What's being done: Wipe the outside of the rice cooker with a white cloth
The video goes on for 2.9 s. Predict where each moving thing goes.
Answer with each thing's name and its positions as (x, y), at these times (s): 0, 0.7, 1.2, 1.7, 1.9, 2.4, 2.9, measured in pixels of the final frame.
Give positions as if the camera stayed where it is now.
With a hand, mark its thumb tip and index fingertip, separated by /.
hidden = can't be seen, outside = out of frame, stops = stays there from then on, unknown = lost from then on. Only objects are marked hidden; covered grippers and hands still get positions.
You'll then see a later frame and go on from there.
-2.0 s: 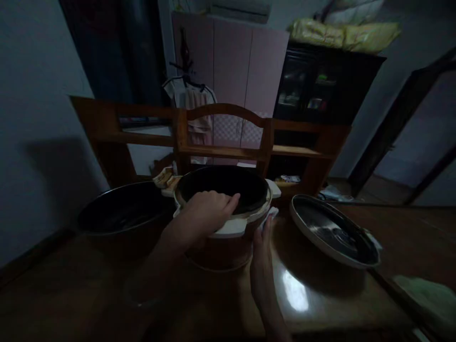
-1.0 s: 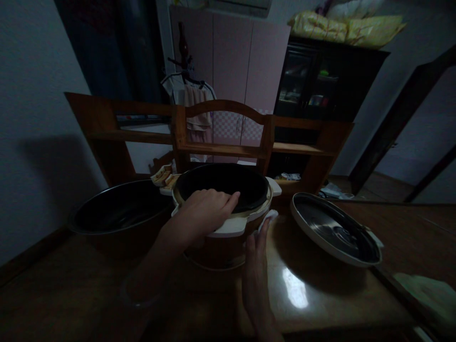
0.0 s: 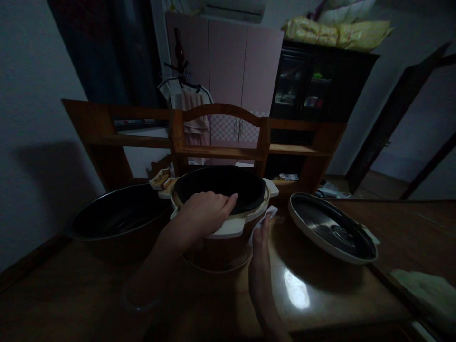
white cloth: (264, 220) (253, 233) (264, 222) (250, 239) (266, 217) (255, 232) (263, 221)
right hand: (258, 227)/(270, 212) (242, 248)/(260, 227) (255, 230)/(269, 215) (240, 252)/(259, 233) (266, 225)/(272, 209) (238, 249)/(258, 229) (261, 229)/(270, 214)

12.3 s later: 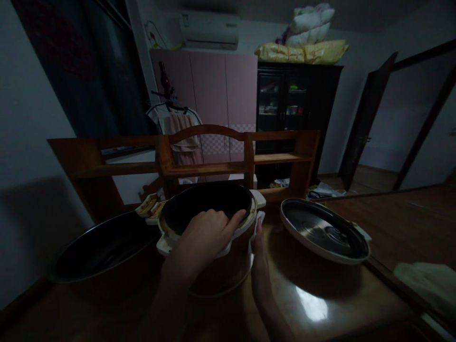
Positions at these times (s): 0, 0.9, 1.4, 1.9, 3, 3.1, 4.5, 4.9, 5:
white cloth: (257, 226) (258, 231) (250, 245) (256, 231) (255, 233) (255, 235) hidden (254, 238) (252, 242)
left hand: (222, 225)/(240, 212) (224, 224)/(233, 222) (226, 224)/(237, 215) (230, 223)/(241, 214) stops
right hand: (260, 236)/(259, 219) (256, 232)/(255, 219) (236, 266)/(246, 241) (249, 237)/(251, 226) (245, 238)/(249, 227) (242, 244)/(247, 232) unknown

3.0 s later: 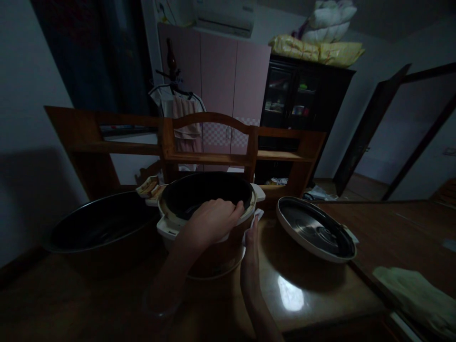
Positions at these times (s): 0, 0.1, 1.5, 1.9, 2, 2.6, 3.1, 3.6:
white cloth: (253, 224) (252, 226) hidden (252, 229) (249, 233) (251, 228) (244, 239) (253, 223)

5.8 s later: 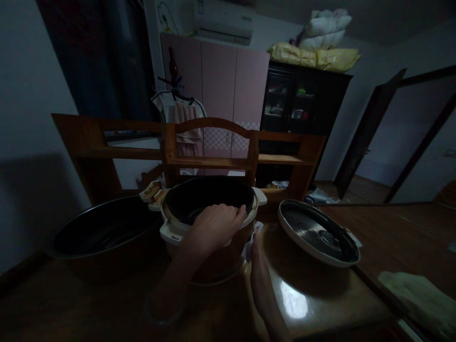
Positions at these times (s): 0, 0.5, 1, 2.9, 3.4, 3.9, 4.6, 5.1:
white cloth: (252, 241) hidden hidden hidden (241, 262) (247, 250) stops

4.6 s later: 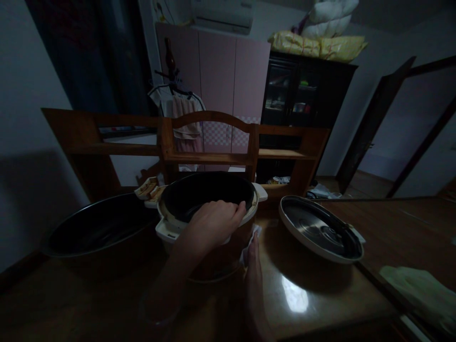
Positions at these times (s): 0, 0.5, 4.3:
white cloth: (247, 248) (247, 248) (251, 232)
left hand: (227, 217)/(242, 206) (226, 219)/(242, 206) (238, 213)/(243, 211)

